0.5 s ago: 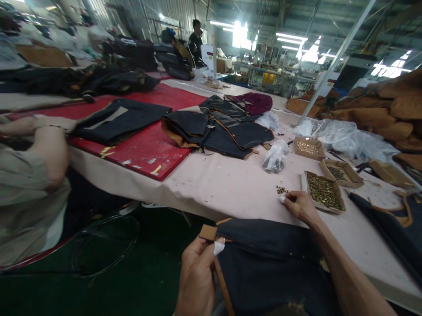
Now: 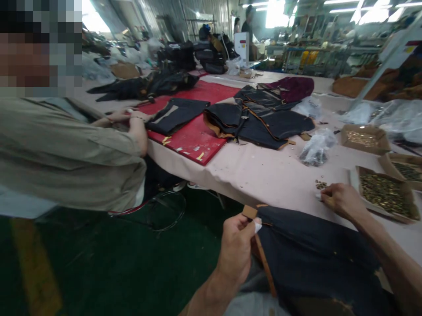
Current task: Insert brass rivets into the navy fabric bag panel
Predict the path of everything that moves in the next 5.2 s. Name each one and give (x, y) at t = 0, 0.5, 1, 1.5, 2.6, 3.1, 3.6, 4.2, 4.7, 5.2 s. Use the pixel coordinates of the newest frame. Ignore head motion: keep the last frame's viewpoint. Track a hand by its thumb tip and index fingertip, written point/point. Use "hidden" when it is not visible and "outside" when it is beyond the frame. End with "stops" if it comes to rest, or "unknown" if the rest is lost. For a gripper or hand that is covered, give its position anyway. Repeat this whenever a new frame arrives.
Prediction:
navy fabric bag panel with tan trim: (316, 262) (319, 272) (322, 270) (320, 268) (316, 255) (309, 250) (303, 242) (305, 238) (308, 243) (312, 261)
small brass rivet: hidden hidden (282, 230) (283, 232) (276, 225) (272, 218) (269, 214) (270, 211) (272, 215) (272, 230)
left hand: (262, 219)/(265, 220) (264, 224)/(268, 223) (271, 228)/(276, 223) (276, 234)/(281, 231) (268, 222)/(270, 232) (268, 217)/(268, 219) (264, 213)/(264, 216) (266, 211)/(265, 217) (267, 215)/(266, 221) (269, 228)/(268, 232)

